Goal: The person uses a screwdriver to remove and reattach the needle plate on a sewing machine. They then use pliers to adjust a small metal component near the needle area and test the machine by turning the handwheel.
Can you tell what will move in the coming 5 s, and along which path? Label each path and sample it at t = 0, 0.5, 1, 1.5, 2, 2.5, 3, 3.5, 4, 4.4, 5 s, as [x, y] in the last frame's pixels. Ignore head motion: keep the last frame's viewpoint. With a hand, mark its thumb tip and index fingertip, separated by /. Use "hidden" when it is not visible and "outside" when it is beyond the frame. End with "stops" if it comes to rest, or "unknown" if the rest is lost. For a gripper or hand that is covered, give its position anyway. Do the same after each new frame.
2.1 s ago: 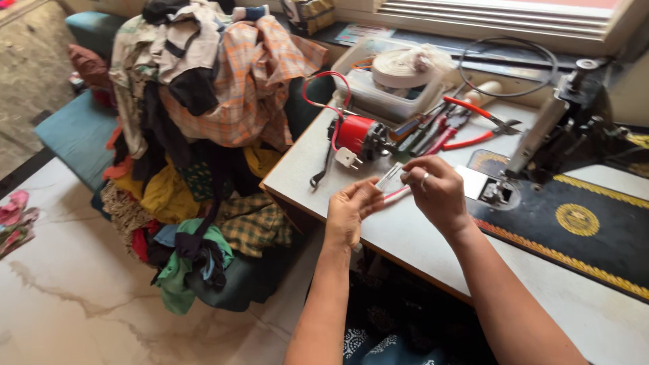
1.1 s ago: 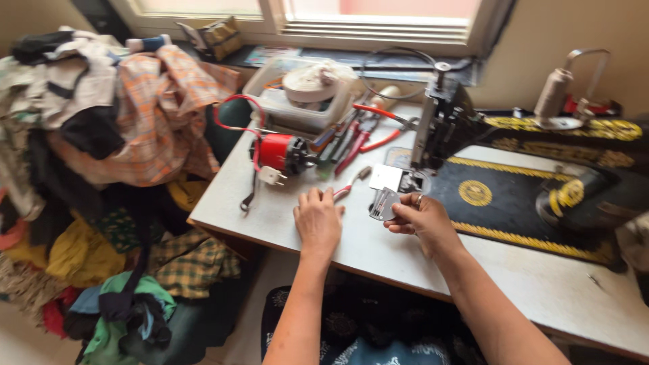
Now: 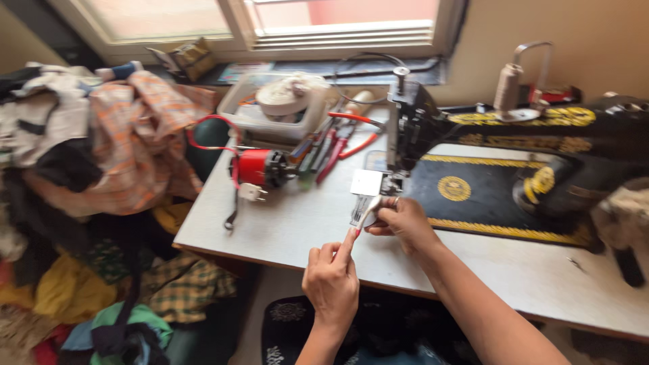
silver needle plate: [363, 211] [337, 196] [331, 203] [326, 228] [348, 233] [370, 233] [371, 232] [370, 225] [389, 200] [396, 192] [392, 201]
red and white toothbrush: [355, 233] [320, 241] [275, 230] [292, 253] [308, 216] [314, 206] [319, 213] stops
left hand: [346, 253]/[351, 229] [304, 244]/[312, 230] [276, 250]/[274, 229] [291, 269]/[293, 251] [302, 231]/[306, 213] [317, 218]/[304, 201] [373, 246]/[359, 222] [379, 249]/[352, 218] [384, 202]/[379, 184] [394, 201]/[383, 191] [393, 219]/[389, 210]
right hand: [378, 212]/[371, 211] [346, 197]/[346, 195] [335, 206]/[334, 203] [350, 245]/[333, 236] [347, 252]/[354, 230] [383, 253]/[387, 222] [376, 253]/[372, 220] [381, 249]/[368, 210] [395, 207]/[396, 189] [402, 212]/[404, 183] [398, 220]/[396, 190]

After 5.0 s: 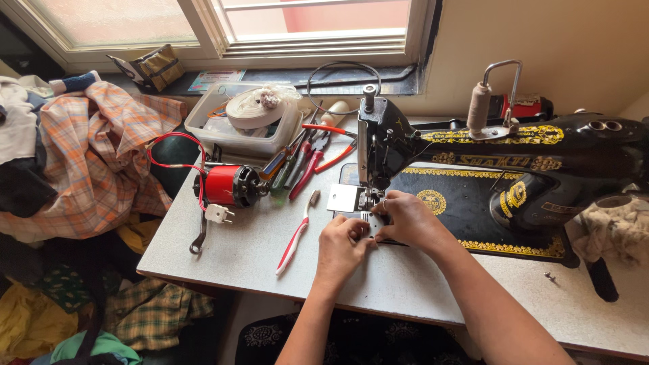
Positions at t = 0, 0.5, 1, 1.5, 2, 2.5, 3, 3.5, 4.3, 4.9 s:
silver needle plate: [371, 223] [369, 218] [371, 209] [374, 204] [375, 204] [377, 203] stops
left hand: [373, 242]/[369, 232] [370, 232]/[360, 208] [365, 222]/[360, 204] [366, 210]/[360, 194] [366, 210]/[359, 186] [366, 211]/[358, 195] [365, 215]/[366, 212] [389, 227]/[393, 222] [367, 208]/[367, 205] [372, 212]/[372, 213]
right hand: [378, 242]/[375, 210] [379, 233]/[376, 206] [377, 225]/[382, 201] [380, 212]/[384, 195] [383, 214]/[386, 195] [391, 206]/[389, 197] [529, 250]/[529, 245] [499, 254]/[498, 242] [398, 176]/[402, 175] [389, 188]/[393, 186]

